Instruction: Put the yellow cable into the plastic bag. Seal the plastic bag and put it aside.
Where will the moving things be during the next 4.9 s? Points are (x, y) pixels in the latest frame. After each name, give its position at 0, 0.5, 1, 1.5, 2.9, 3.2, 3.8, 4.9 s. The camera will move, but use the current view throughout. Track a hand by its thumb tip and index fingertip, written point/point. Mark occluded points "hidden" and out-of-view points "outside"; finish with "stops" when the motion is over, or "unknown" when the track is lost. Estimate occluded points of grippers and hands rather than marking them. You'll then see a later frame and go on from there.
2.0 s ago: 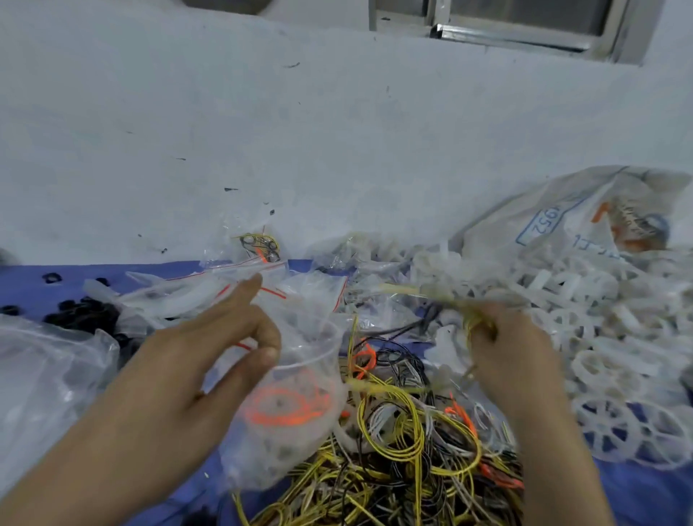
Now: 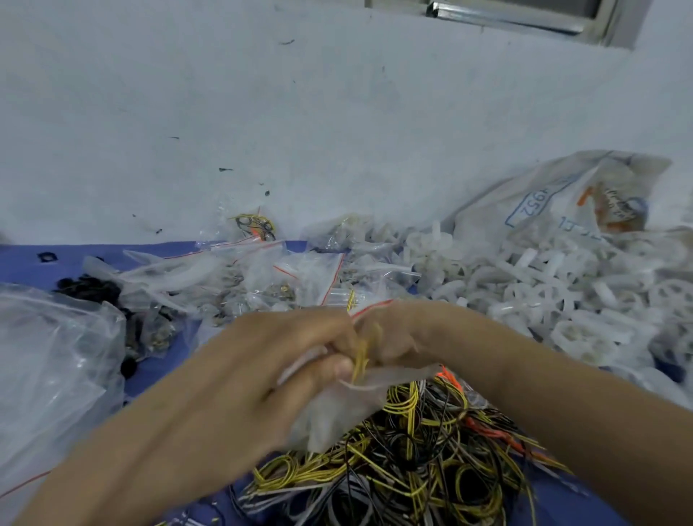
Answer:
clear zip bag with red seal: (338, 396) (333, 388) (322, 395) (331, 378) (325, 390) (326, 387) (324, 390) (326, 393)
coiled yellow cable: (362, 352) (346, 348) (344, 364) (341, 382) stops
left hand: (382, 359)/(368, 380) (341, 339)/(329, 360) (345, 335)/(336, 350) (326, 339)/(311, 344) (367, 349)/(346, 318) (339, 329)/(338, 325) (335, 325)/(332, 331) (340, 329)/(329, 335)
right hand: (363, 356)/(372, 371) (356, 346)/(322, 346) (320, 355)/(316, 380) (422, 340)/(416, 343) (327, 342)/(328, 341) (326, 338)/(331, 336) (331, 331)/(333, 330) (344, 338)/(354, 335)

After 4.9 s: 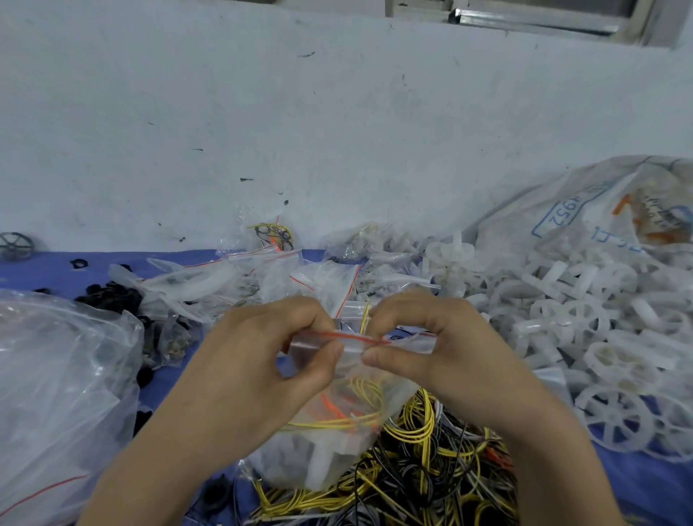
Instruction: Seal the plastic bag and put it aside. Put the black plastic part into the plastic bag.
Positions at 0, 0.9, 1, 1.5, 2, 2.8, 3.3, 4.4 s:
clear zip bag with red seal: (330, 418) (327, 414) (326, 414) (323, 429) (326, 400) (337, 419) (293, 448) (254, 232)
coiled yellow cable: (352, 407) (348, 409) (347, 406) (347, 423) (338, 405) (342, 424) (322, 457) hidden
left hand: (347, 350)/(336, 355) (336, 359)/(319, 373) (334, 358)/(314, 370) (338, 379)/(324, 382) (292, 349)/(266, 359) (366, 361)/(322, 377) (325, 313)/(294, 370) (58, 199)/(65, 206)
right hand: (352, 357)/(362, 355) (351, 359)/(358, 355) (353, 356)/(361, 355) (328, 375)/(331, 371) (391, 337)/(410, 340) (356, 323)/(398, 351) (478, 278)/(490, 323) (403, 297)/(407, 342)

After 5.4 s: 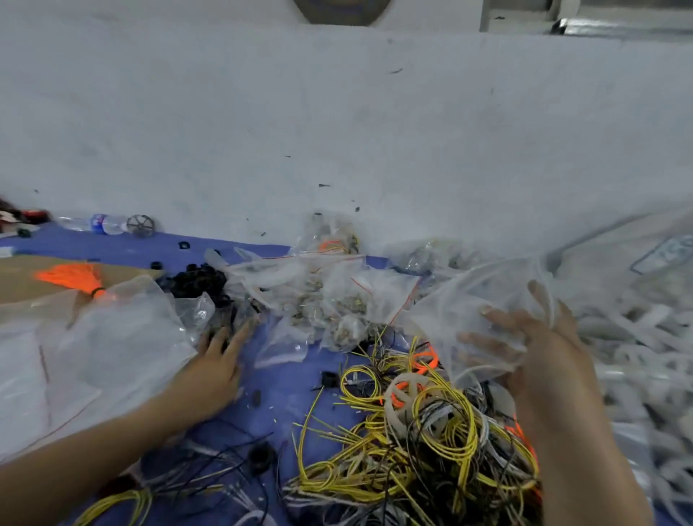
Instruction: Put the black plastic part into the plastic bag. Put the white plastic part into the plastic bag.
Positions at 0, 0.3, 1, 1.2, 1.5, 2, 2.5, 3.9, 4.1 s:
clear zip bag: (482, 320) (458, 320) (410, 344) (400, 363) (393, 388) (377, 362) (388, 347) (407, 327) (404, 323)
black plastic part: hidden hidden (244, 267) (311, 302) (393, 345) hidden hidden hidden hidden
small packet of metal parts: (230, 318) (231, 326) (273, 234) (371, 267) (409, 318) hidden hidden hidden hidden
white plastic wheels: hidden hidden hidden hidden hidden hidden (638, 364) (611, 374) (609, 373)
left hand: (238, 366)/(243, 326) (232, 361)/(237, 336) (258, 201)/(259, 235) (389, 250)/(368, 284) (417, 301)/(394, 333) (411, 363)/(395, 337) (420, 334)/(434, 329) (460, 369)/(484, 369) (461, 358)/(475, 371)
right hand: (498, 307)/(527, 269) (470, 306)/(495, 265) (433, 318)/(446, 266) (415, 317)/(418, 278) (410, 327)/(386, 316) (403, 320)/(376, 335) (614, 354)/(633, 339) (625, 384)/(612, 377) (609, 377)/(613, 387)

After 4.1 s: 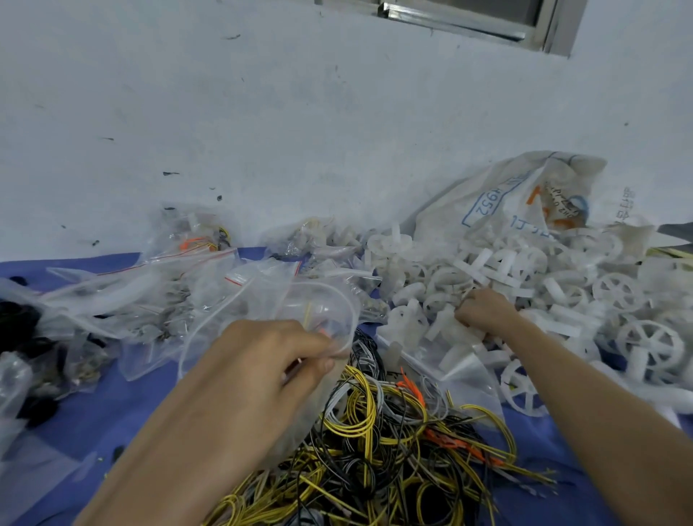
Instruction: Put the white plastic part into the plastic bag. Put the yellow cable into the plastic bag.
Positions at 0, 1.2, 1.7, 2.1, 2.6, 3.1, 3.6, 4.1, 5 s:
clear zip bag: (284, 325) (274, 426) (299, 411) (266, 378) (264, 379) (266, 384) (296, 405) (300, 458) (303, 474)
white plastic wheels: (463, 312) hidden (326, 359) (261, 414) (251, 418) (255, 419) (275, 432) (300, 461) (293, 490)
coiled yellow cable: (351, 406) (351, 406) (351, 406) (351, 406) (357, 401) (392, 341) (401, 323) (371, 337) (423, 314)
coiled black and grey cables: hidden hidden hidden hidden hidden (382, 364) (377, 349) (354, 378) (370, 376)
left hand: (348, 348)/(364, 354) (296, 336)/(314, 321) (286, 356)/(327, 285) (219, 313)/(239, 245) (221, 313)/(241, 249) (231, 315)/(250, 256) (286, 335)/(303, 302) (364, 360)/(360, 360) (381, 397)/(377, 332)

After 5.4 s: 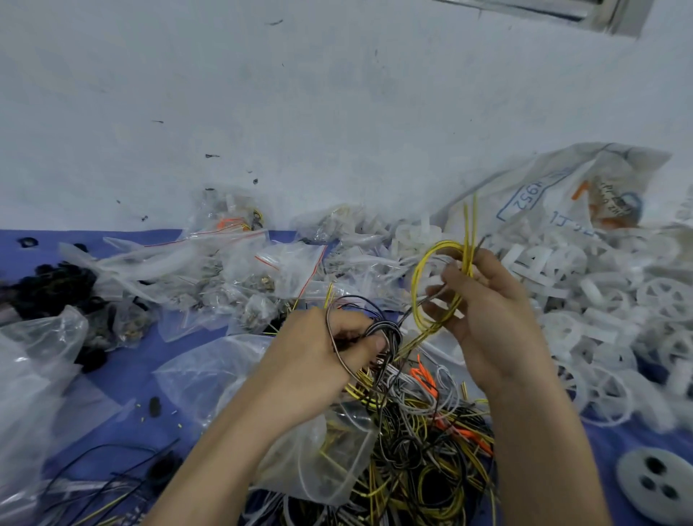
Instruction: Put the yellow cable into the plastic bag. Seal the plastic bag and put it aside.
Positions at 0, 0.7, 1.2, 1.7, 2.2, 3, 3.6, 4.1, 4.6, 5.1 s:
clear zip bag: (303, 439) (300, 438) (300, 442) (297, 456) (284, 423) (298, 380) (273, 402) (302, 441) (305, 388) (288, 344)
white plastic wheels: (295, 453) (289, 449) (289, 453) (278, 459) (268, 430) (282, 398) (265, 412) (259, 454) (270, 415) (278, 386)
coiled yellow cable: (442, 285) (518, 326) (402, 357) (445, 360) (451, 395) (507, 301) (308, 365) (295, 369) (283, 373) (255, 343)
coiled black and grey cables: (368, 338) (346, 320) (349, 324) (448, 339) (448, 384) (511, 237) (299, 307) (286, 323) (271, 342) (254, 363)
left hand: (389, 332)/(363, 356) (360, 310)/(364, 328) (364, 322)/(372, 324) (342, 427)/(341, 326) (274, 341)/(317, 293) (307, 288)/(310, 298) (315, 295)/(329, 296) (353, 328)/(388, 333) (314, 289)/(348, 292) (260, 265)/(284, 242)
right hand: (441, 266)/(436, 259) (501, 258)/(483, 276) (363, 317)/(363, 326) (438, 331)/(469, 350) (438, 378)/(463, 380) (477, 278)/(467, 278) (284, 320)/(300, 328) unknown

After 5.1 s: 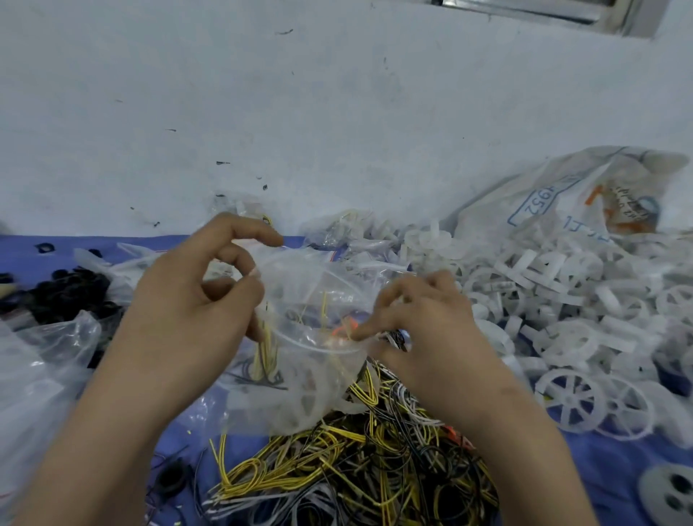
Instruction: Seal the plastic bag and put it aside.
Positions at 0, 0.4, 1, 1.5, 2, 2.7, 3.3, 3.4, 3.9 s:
clear zip bag: (298, 352) (296, 358) (297, 354) (304, 358) (286, 376) (289, 397) (298, 401) (299, 397) (303, 393)
white plastic wheels: (287, 396) (283, 396) (289, 394) (298, 399) (286, 406) (286, 421) (289, 425) (290, 422) (292, 418)
coiled yellow cable: (265, 352) (266, 356) (269, 343) (285, 348) (283, 362) (278, 384) (285, 390) (289, 386) (295, 384)
coiled black and grey cables: (263, 372) (261, 375) (258, 365) (274, 369) (278, 382) (264, 399) (270, 407) (273, 404) (278, 402)
left hand: (270, 273)/(294, 250) (273, 309)/(283, 293) (245, 267)/(246, 267) (286, 286)/(274, 255) (307, 306)/(323, 276) (327, 326)/(347, 304) (340, 343)/(348, 333) (339, 336)/(350, 326) (330, 323)/(331, 327)
right hand: (361, 337)/(339, 331) (375, 335)/(372, 337) (402, 319)/(385, 296) (410, 316)/(408, 320) (327, 325)/(324, 305) (319, 379)/(280, 351) (301, 381)/(310, 396) (312, 371)/(319, 384) (324, 332)/(323, 333)

